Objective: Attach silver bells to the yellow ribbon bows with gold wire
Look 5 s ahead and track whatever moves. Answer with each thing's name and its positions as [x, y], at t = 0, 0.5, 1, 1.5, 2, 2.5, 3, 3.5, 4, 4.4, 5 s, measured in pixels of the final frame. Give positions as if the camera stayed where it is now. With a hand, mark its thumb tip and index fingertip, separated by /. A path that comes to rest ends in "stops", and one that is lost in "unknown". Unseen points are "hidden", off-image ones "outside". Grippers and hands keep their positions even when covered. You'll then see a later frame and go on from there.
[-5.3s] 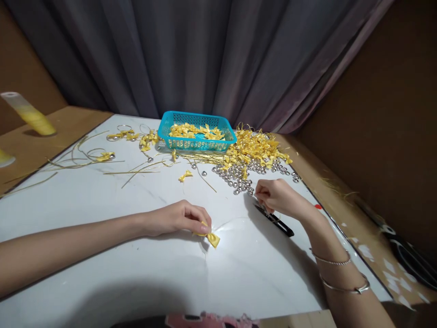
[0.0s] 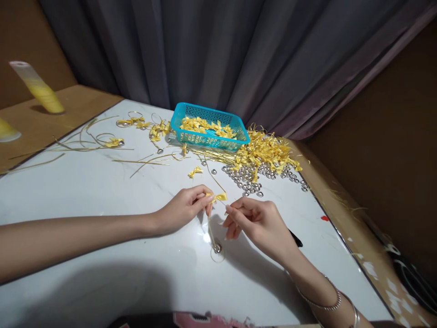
yellow ribbon bow: [217, 197] [218, 197] [216, 197] [217, 196] [218, 196] [218, 196] [218, 197] [217, 198] [213, 201] [215, 204] [219, 207]
thin gold wire: [212, 235] [214, 232] [217, 229] [216, 228] [217, 229] [217, 228] [217, 228] [218, 229] [211, 228] [212, 232] [220, 198]
left hand: [214, 195]/[212, 208] [214, 197]/[212, 208] [214, 196]/[209, 210] [215, 195]/[210, 209] [215, 197]/[212, 209] [215, 197]/[211, 209] [214, 198]/[213, 208] [216, 198]/[211, 209] [209, 203]/[207, 216] [210, 207]/[212, 217] [209, 209]/[218, 213]
right hand: [226, 208]/[225, 224] [225, 204]/[219, 217] [225, 206]/[225, 225] [227, 205]/[228, 226] [226, 207]/[227, 227] [226, 207]/[228, 227] [226, 206]/[228, 227] [225, 207]/[230, 229] [220, 210]/[226, 229] [218, 208]/[218, 225] [221, 204]/[227, 210]

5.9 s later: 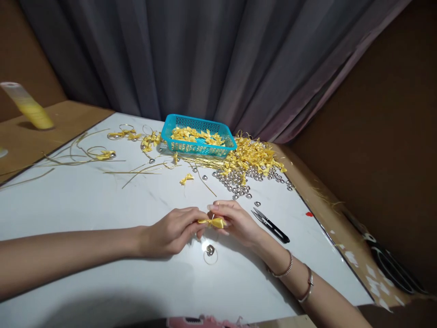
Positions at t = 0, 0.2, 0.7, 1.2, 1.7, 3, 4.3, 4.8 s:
yellow ribbon bow: [213, 222] [217, 256] [216, 251] [213, 221] [206, 213] [212, 215] [211, 210] [208, 205]
thin gold wire: [213, 216] [229, 205] [279, 175] [280, 170] hidden [297, 183] hidden hidden
small silver bell: [210, 250] [203, 262] [212, 252] [212, 228] hidden [212, 220] [210, 217] [205, 213]
left hand: [200, 226]/[211, 230] [201, 252]/[215, 257] [199, 248]/[215, 256] [206, 223]/[205, 232] [207, 215]/[203, 226] [205, 215]/[204, 225] [205, 214]/[203, 222] [203, 209]/[204, 215]
right hand: [210, 205]/[225, 220] [232, 183]/[246, 198] [284, 166]/[296, 179] [285, 168]/[296, 179] [212, 229]/[213, 237] [302, 168]/[316, 177] [209, 222]/[215, 221] [210, 221]/[212, 227]

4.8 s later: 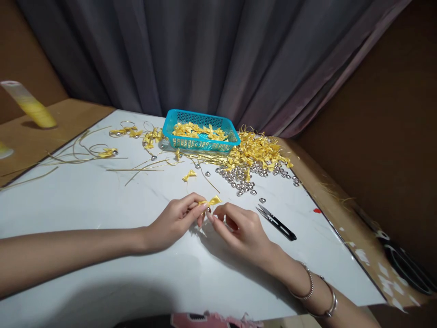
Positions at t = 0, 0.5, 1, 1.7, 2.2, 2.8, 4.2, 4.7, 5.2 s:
yellow ribbon bow: [211, 202] [213, 205] [213, 205] [216, 211] [213, 210] [215, 212] [216, 214] [218, 219] [213, 221]
thin gold wire: hidden hidden hidden [230, 232] [229, 236] [227, 241] [235, 248] [232, 246] [232, 243]
small silver bell: [208, 210] [210, 212] [211, 213] [216, 216] [217, 214] [212, 220] [216, 222] [211, 227] [215, 227]
left hand: [206, 206]/[207, 213] [207, 207]/[210, 214] [208, 207]/[208, 217] [208, 212]/[207, 225] [208, 211]/[207, 221] [209, 213]/[209, 222] [213, 216]/[212, 222] [212, 219]/[213, 226] [212, 218]/[212, 226]
right hand: [213, 219]/[215, 225] [214, 217]/[217, 226] [221, 215]/[210, 197] [226, 212]/[224, 218] [216, 212]/[223, 223] [217, 221]/[232, 229] [221, 222]/[231, 230] [213, 230]/[220, 231] [218, 219]/[221, 228]

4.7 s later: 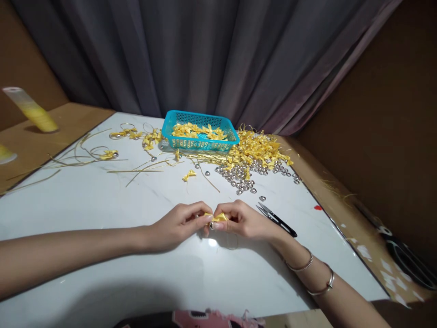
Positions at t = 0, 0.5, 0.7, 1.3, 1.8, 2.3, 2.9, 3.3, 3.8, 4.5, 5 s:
yellow ribbon bow: [217, 218] [213, 220] [208, 217] [210, 211] [214, 210] [214, 209] [214, 209] [215, 221] [215, 218] [217, 222] [215, 212]
thin gold wire: [231, 243] [231, 241] [231, 238] [226, 234] [231, 235] [235, 236] [240, 237] [238, 250] [239, 245] [237, 252] [233, 237]
small silver bell: [211, 225] [214, 225] [214, 223] [212, 218] [211, 216] [208, 214] [209, 214] [209, 223] [212, 222] [209, 228] [210, 218]
left hand: [211, 218]/[213, 225] [212, 216]/[212, 225] [215, 222]/[214, 225] [214, 213]/[214, 219] [211, 207]/[212, 218] [210, 205]/[209, 208] [213, 203]/[208, 206] [215, 211]/[210, 214] [213, 211]/[210, 217] [213, 219]/[211, 226] [211, 208]/[209, 215]
right hand: [212, 229]/[219, 230] [217, 217]/[221, 226] [216, 216]/[220, 226] [216, 209]/[218, 220] [222, 222]/[214, 208] [218, 210]/[220, 219] [218, 211]/[223, 221] [219, 227]/[224, 231] [216, 217]/[218, 229] [210, 234]/[222, 234] [216, 230]/[222, 221]

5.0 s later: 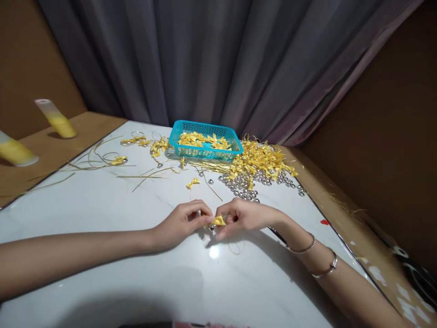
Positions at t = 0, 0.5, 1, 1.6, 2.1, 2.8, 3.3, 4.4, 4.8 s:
yellow ribbon bow: [217, 221] [213, 213] [214, 214] [213, 214] [213, 218] [208, 223] [216, 202] [210, 204] [212, 209]
thin gold wire: [234, 248] [235, 242] [234, 239] [234, 242] [233, 242] [233, 242] [229, 230] [233, 241] [232, 240]
small silver bell: [212, 227] [209, 217] [211, 219] [212, 221] [210, 224] [211, 228] [215, 207] [208, 207] [207, 212]
left hand: [214, 217]/[211, 224] [213, 209]/[209, 215] [213, 212]/[208, 217] [213, 211]/[210, 218] [213, 216]/[210, 224] [213, 218]/[207, 227] [207, 201]/[211, 199] [209, 197]/[217, 203] [212, 202]/[212, 212]
right hand: [218, 239]/[224, 231] [219, 220]/[216, 227] [216, 216]/[226, 227] [214, 223]/[219, 228] [211, 230]/[222, 230] [210, 225]/[219, 227] [214, 202]/[222, 212] stops

